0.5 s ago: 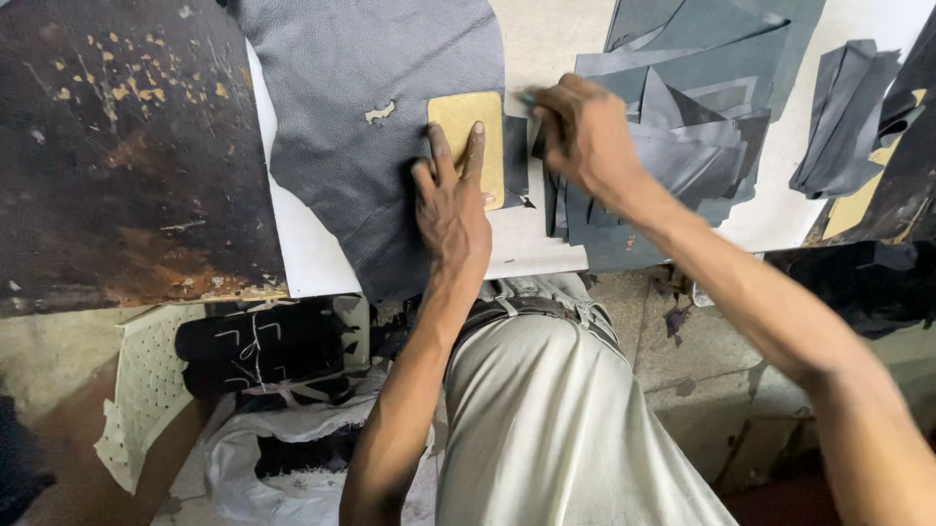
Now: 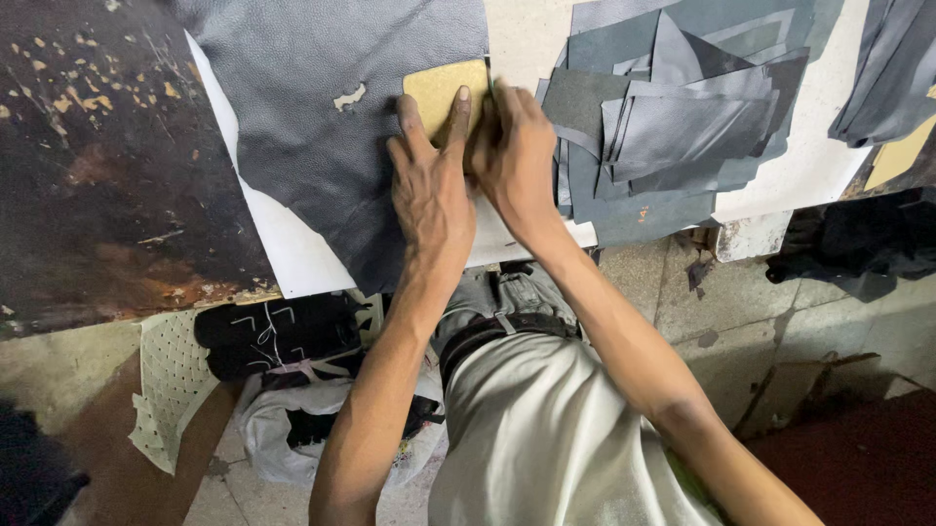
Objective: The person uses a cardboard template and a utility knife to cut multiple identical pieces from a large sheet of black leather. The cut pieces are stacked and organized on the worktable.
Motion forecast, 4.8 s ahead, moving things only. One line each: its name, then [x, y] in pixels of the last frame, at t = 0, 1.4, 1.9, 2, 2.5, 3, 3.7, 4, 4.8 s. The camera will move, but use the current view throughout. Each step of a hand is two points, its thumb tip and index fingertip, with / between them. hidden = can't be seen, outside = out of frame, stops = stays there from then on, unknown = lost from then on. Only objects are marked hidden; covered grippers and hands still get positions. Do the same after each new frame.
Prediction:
yellow cardboard template with hole: [446, 110] [442, 130] [469, 155] [469, 155] [469, 155] [540, 182] [629, 234] [579, 264] [566, 224]
teal utility knife: [494, 91] hidden [500, 230] [507, 213] [535, 192] [575, 174] [683, 234] [624, 278] [601, 272]
large black leather sheet: [339, 105] [339, 105] [316, 118] [319, 108] [329, 66] [339, 9] [357, 80] hidden hidden
rectangular black leather piece: hidden hidden hidden hidden hidden [516, 128] [693, 122] stops
left hand: [451, 168]/[464, 88] [481, 86]/[472, 66] [445, 147]/[437, 52] [451, 151]/[435, 58] [448, 162]/[436, 97] [427, 127]/[426, 103] outside unknown
right hand: [492, 122]/[494, 91] [419, 175]/[418, 146] [503, 245]/[503, 228] [507, 229]/[508, 209] [507, 196]/[521, 170] [528, 180]/[532, 164] [644, 222]/[637, 224] [596, 281]/[583, 272] [566, 264]/[568, 244]

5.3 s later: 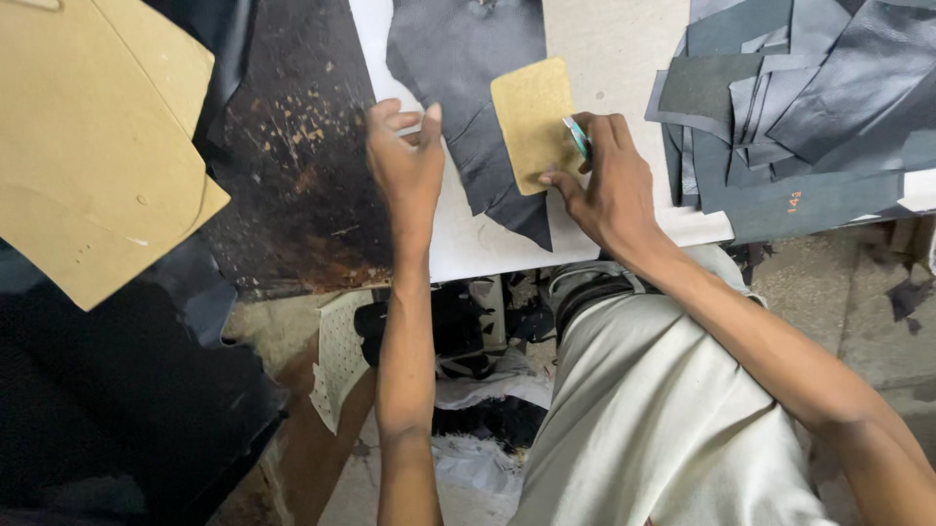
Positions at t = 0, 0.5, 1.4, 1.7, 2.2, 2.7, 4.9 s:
yellow cardboard template with hole: [537, 126] [535, 116] [554, 158] [518, 65] [480, 55] [482, 58] [492, 70]
teal utility knife: [578, 139] [536, 160] [604, 112] [630, 62] [592, 86] [597, 88] [453, 163]
large black leather sheet: [468, 80] [473, 89] [470, 59] stops
left hand: [437, 111]/[401, 102] [454, 97]/[442, 114] [455, 128]/[453, 95] [431, 121]/[430, 85] [440, 129]/[434, 106] [441, 128]/[438, 104] [475, 22]/[492, 26]
right hand: [538, 177]/[574, 120] [514, 208]/[512, 116] [576, 159]/[588, 105] [573, 78]/[589, 96] [544, 101]/[558, 54] [548, 106]/[557, 62] [479, 188]/[459, 151]

